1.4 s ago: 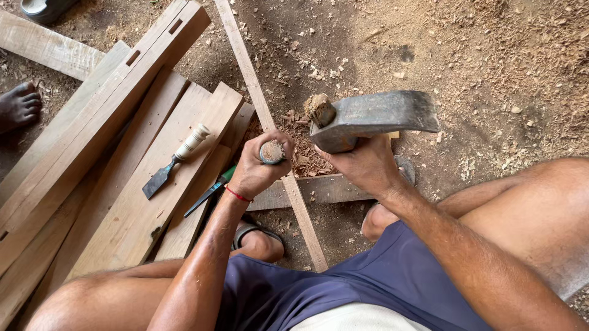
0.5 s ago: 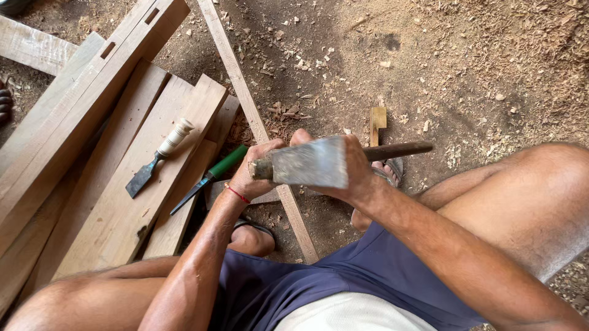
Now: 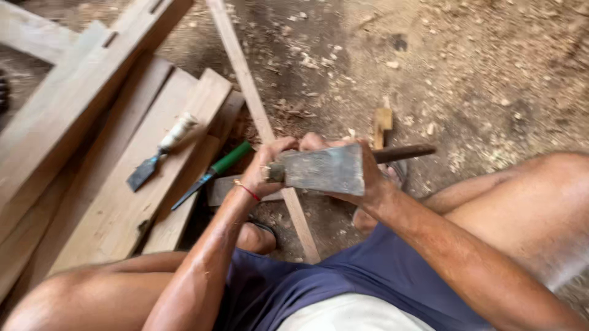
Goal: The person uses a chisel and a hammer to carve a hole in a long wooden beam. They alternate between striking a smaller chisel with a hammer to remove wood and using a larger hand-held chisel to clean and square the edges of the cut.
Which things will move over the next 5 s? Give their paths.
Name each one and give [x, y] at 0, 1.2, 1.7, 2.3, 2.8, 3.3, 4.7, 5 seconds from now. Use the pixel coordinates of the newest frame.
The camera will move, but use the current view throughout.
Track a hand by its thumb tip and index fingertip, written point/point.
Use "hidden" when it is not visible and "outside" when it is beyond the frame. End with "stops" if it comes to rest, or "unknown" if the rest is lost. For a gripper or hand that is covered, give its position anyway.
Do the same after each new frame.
adze-style hammer with wooden handle: [336, 165] [357, 141] [365, 124] [341, 165] [323, 163] [329, 169] [372, 131] [350, 150]
chisel with metal-ringed handle: hidden [257, 135] [258, 150] hidden hidden hidden [274, 143] [285, 154]
left hand: [303, 177]/[298, 159] [284, 147]/[277, 136] [277, 165]/[273, 153] [299, 178]/[296, 158] [293, 170]/[290, 153] [296, 173]/[292, 154] [287, 157]/[288, 142] [292, 167]/[295, 146]
right hand: [305, 176]/[307, 160] [321, 143]/[326, 136] [318, 158]/[325, 142] [301, 166]/[314, 154] [292, 160]/[305, 154] [293, 162]/[303, 157] [323, 157]/[331, 141] [309, 159]/[313, 136]

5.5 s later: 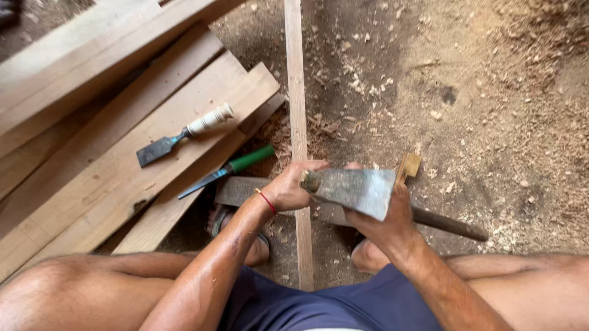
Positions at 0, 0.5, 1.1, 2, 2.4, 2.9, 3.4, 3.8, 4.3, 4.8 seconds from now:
adze-style hammer with wooden handle: [373, 198] [381, 200] [414, 179] [411, 182] [410, 184] [410, 185] [407, 187] [407, 187] [405, 189] [400, 202]
chisel with metal-ringed handle: [316, 184] [312, 184] [297, 150] [294, 183] [292, 184] [294, 184] [296, 184] [295, 184] [297, 183] [301, 182]
left hand: [324, 199]/[332, 178] [325, 200]/[326, 180] [326, 158]/[305, 133] [313, 192]/[310, 185] [310, 191]/[308, 185] [311, 193]/[310, 187] [312, 194]/[312, 188] [312, 194]/[311, 186] [313, 194]/[313, 187] [323, 193]/[324, 179]
right hand: [335, 198]/[344, 182] [342, 195]/[353, 179] [372, 176]/[377, 171] [366, 179]/[371, 174] [366, 181]/[371, 175] [366, 181]/[371, 176] [365, 181]/[369, 178] [365, 181]/[370, 179] [362, 183]/[369, 182] [364, 199]/[375, 184]

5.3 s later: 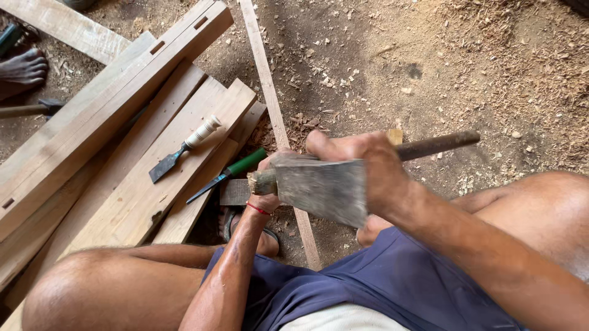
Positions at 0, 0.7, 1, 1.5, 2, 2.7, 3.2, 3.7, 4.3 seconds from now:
adze-style hammer with wooden handle: [345, 179] [332, 169] [342, 157] [336, 175] [341, 164] [374, 145] [374, 141] [373, 142] [354, 133]
left hand: [306, 177]/[302, 165] [304, 168]/[301, 157] [304, 168]/[295, 152] [301, 165]/[297, 157] [299, 167]/[296, 156] [283, 165]/[276, 156] [284, 169]/[279, 162] [285, 170]/[279, 161] [290, 172]/[285, 165]
right hand: [304, 170]/[323, 158] [313, 162]/[323, 159] [332, 157]/[332, 157] [310, 165]/[317, 148] [322, 158]/[321, 151] [327, 150]/[334, 153] [329, 147]/[334, 147] [329, 149]/[334, 149] [326, 148]/[328, 139]

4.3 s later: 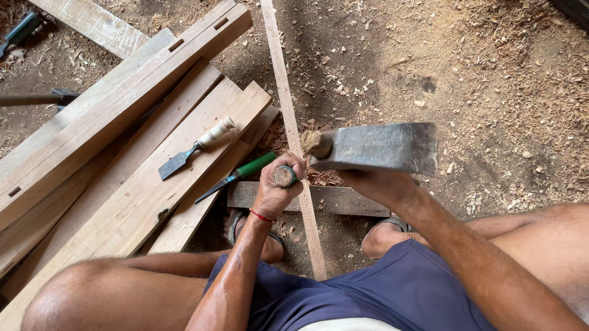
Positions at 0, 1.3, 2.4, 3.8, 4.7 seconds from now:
adze-style hammer with wooden handle: [368, 150] [350, 171] [351, 186] [381, 153] [353, 180]
chisel with metal-ringed handle: [284, 177] hidden [296, 165] [292, 167] hidden
left hand: [302, 184]/[297, 177] [319, 172]/[312, 159] [304, 158]/[305, 158] [309, 176]/[304, 167] [322, 174]/[314, 163]
right hand: [339, 162]/[342, 154] [334, 176]/[342, 175] [328, 190]/[326, 164] [341, 182]/[348, 164] [331, 182]/[332, 178]

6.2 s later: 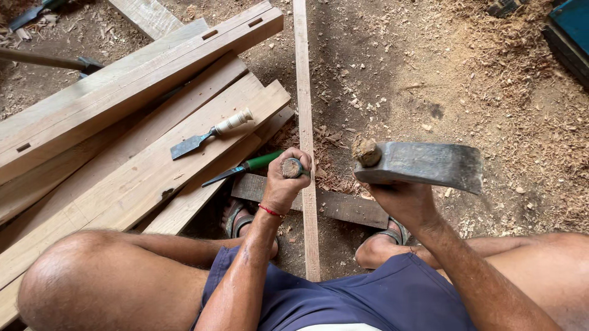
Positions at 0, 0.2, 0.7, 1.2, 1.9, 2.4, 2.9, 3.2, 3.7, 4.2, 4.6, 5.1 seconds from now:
adze-style hammer with wooden handle: [410, 165] [404, 169] [390, 176] [358, 186] [361, 190] [370, 194] [391, 168] [385, 169] [381, 173] [375, 178] [364, 192] [355, 196]
chisel with metal-ringed handle: [293, 168] [293, 169] [296, 171] hidden hidden [302, 163] [285, 159] [292, 167] [294, 166] [304, 172] [298, 173] hidden
left hand: [308, 180]/[306, 170] [310, 179]/[307, 170] [311, 184]/[309, 172] [327, 178]/[319, 172] [324, 175]/[320, 166] [313, 166]/[307, 154] [303, 168]/[297, 157] [307, 179]/[305, 169] [308, 180]/[307, 169] [319, 184]/[317, 171] [323, 181]/[312, 172] [316, 185]/[308, 173]
right hand: [362, 183]/[370, 167] [361, 186]/[365, 172] [349, 191]/[354, 169] [333, 178]/[329, 163] [327, 183]/[337, 172] [334, 190]/[333, 166] [355, 190]/[362, 171] [354, 194]/[358, 177] [348, 196]/[353, 180] [342, 195]/[349, 177] [336, 194]/[333, 178] [322, 192]/[319, 181]

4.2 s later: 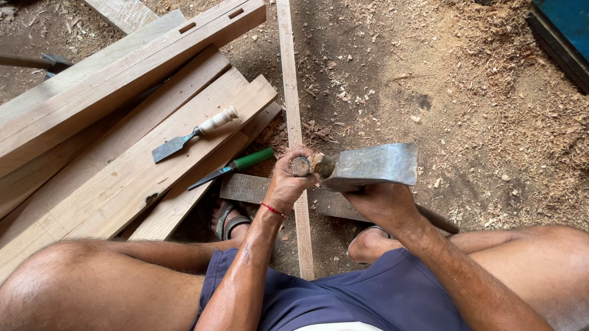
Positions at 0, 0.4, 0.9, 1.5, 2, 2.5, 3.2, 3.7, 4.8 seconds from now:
adze-style hammer with wooden handle: [373, 171] [363, 186] [354, 190] [339, 189] [343, 186] [394, 157] [388, 153] [352, 176] [372, 155]
chisel with metal-ringed handle: [300, 166] [294, 167] hidden hidden hidden [266, 143] [284, 153] hidden [289, 158]
left hand: [315, 178]/[314, 165] [320, 174]/[309, 166] [312, 179]/[304, 167] [301, 159]/[300, 155] [308, 157]/[305, 147] [290, 145]/[280, 138] [301, 163]/[296, 154] [315, 172]/[307, 158] [306, 168]/[303, 155]
right hand: [340, 189]/[346, 170] [335, 189]/[331, 172] [320, 186]/[317, 175] [321, 174]/[316, 166] [323, 170]/[318, 163] [346, 174]/[358, 146] [342, 175]/[354, 167] [328, 175]/[326, 166] [341, 171]/[343, 148]

